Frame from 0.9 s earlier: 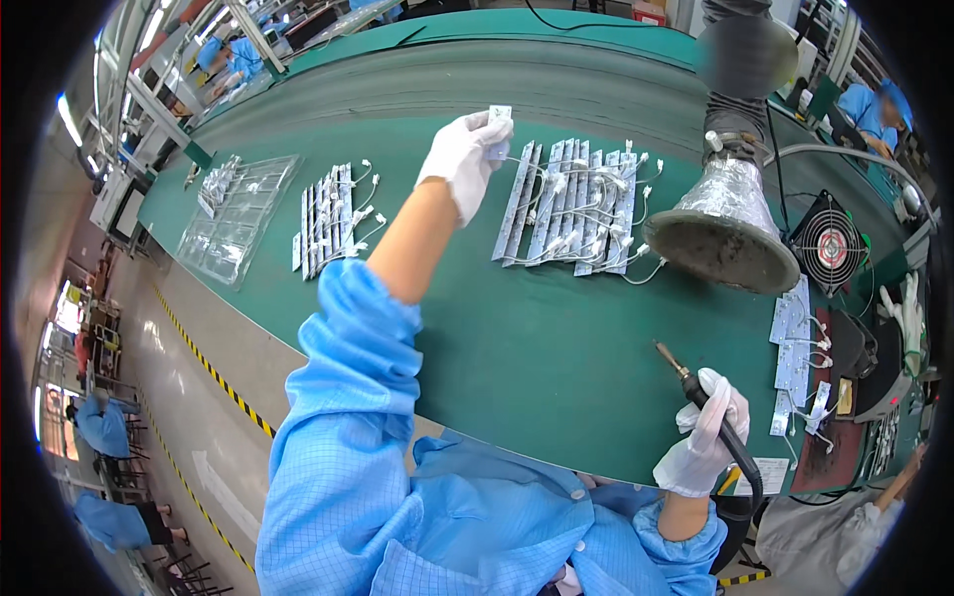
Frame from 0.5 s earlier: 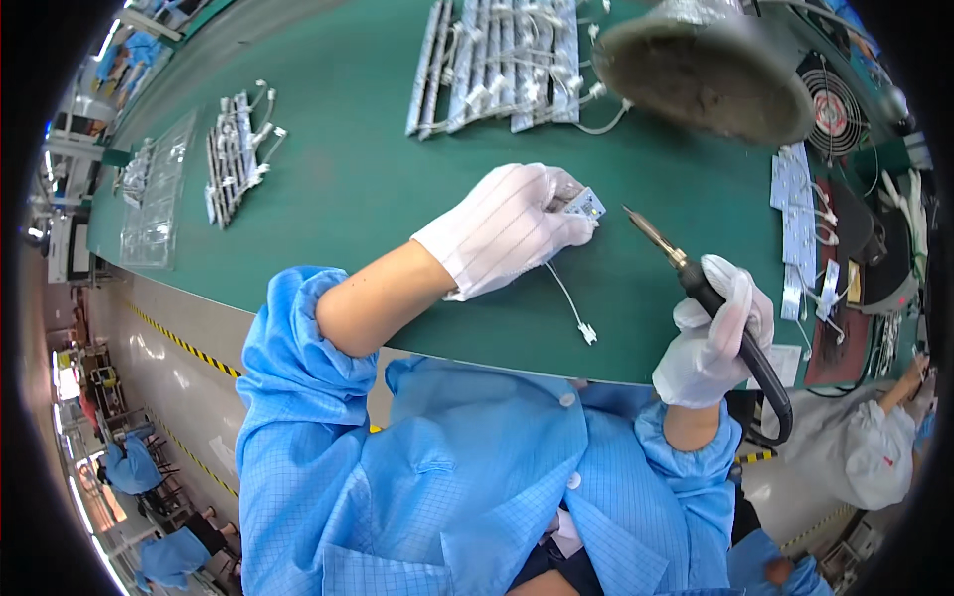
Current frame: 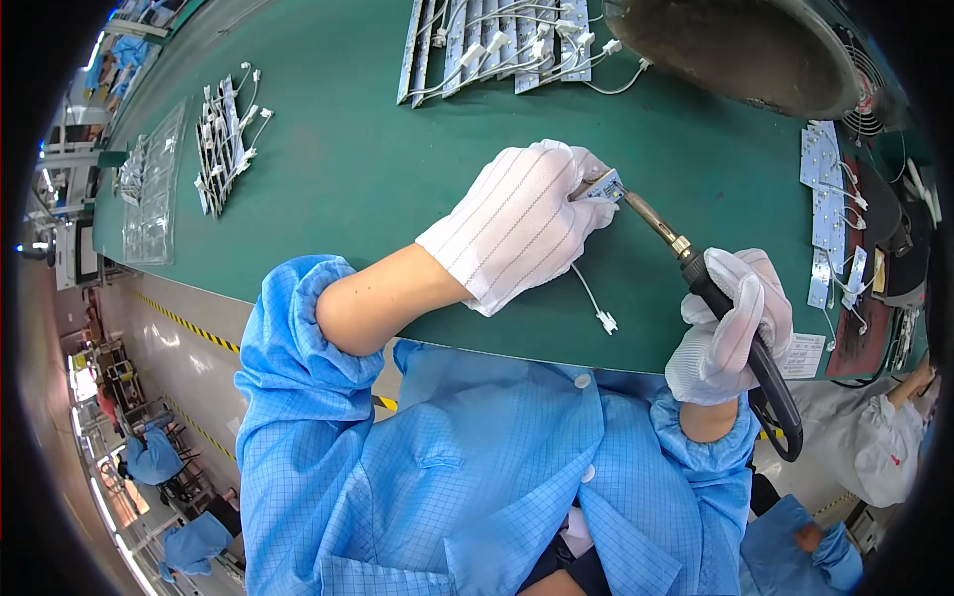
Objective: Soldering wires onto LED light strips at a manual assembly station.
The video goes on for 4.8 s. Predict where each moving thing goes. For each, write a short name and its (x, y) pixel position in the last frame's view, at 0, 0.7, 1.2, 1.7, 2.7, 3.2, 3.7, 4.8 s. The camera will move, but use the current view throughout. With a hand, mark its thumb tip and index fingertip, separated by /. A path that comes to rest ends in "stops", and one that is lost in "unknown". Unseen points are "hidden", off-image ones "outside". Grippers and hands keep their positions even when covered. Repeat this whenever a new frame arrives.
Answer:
soldering iron with black handle: (713, 294) (716, 293) (708, 293) (732, 281) (741, 258) (748, 265) (747, 264) (729, 284)
LED strip with white wire: (596, 188) (595, 185) (595, 185) (568, 176) (209, 170) hidden hidden hidden
bundle of wired LED strips: (222, 146) (222, 146) (222, 146) (222, 146) (222, 146) (235, 131) outside outside
long LED strip with white wires: (410, 48) (410, 48) (410, 48) (410, 48) (410, 48) (410, 48) (410, 48) (403, 17)
left hand: (599, 222)/(590, 198) (600, 216)/(582, 184) (600, 218)/(585, 183) (580, 201)/(575, 140) (200, 132)/(202, 154) (272, 112)/(219, 146) outside (418, 66)/(395, 73)
right hand: (740, 303)/(729, 265) (735, 304)/(736, 267) (724, 306)/(722, 268) (737, 280)/(764, 254) (774, 263)/(768, 217) (774, 247)/(756, 220) (776, 245)/(742, 238) (701, 262)/(693, 240)

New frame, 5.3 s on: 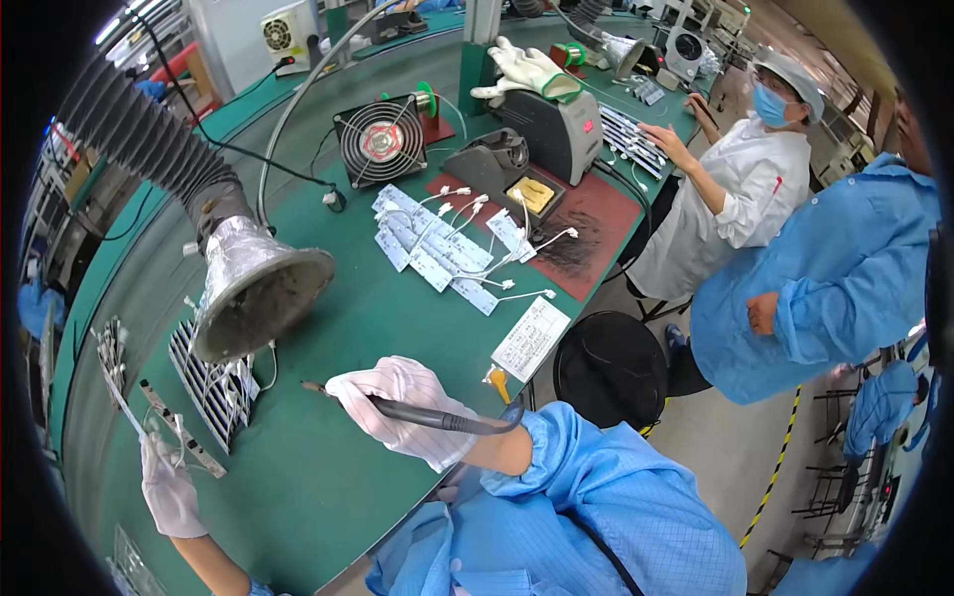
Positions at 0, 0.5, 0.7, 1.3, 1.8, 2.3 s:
soldering iron with black handle: (400, 410) (402, 356) (398, 358) (397, 380) (386, 434) (384, 437)
long LED strip with white wires: (134, 420) (303, 466) (295, 427) (320, 439) (314, 432) (314, 432)
long LED strip with white wires: (182, 428) (276, 484) (259, 451) stops
left hand: (149, 448)/(146, 431) (307, 493)/(318, 473) (325, 444)/(310, 413) (340, 450)/(340, 428) (333, 446)/(325, 419) (334, 444)/(324, 418)
right hand: (356, 399)/(336, 384) (393, 352)/(380, 342) (401, 358)/(391, 335) (419, 378)/(399, 373) (396, 419)/(382, 417) (397, 428)/(387, 427)

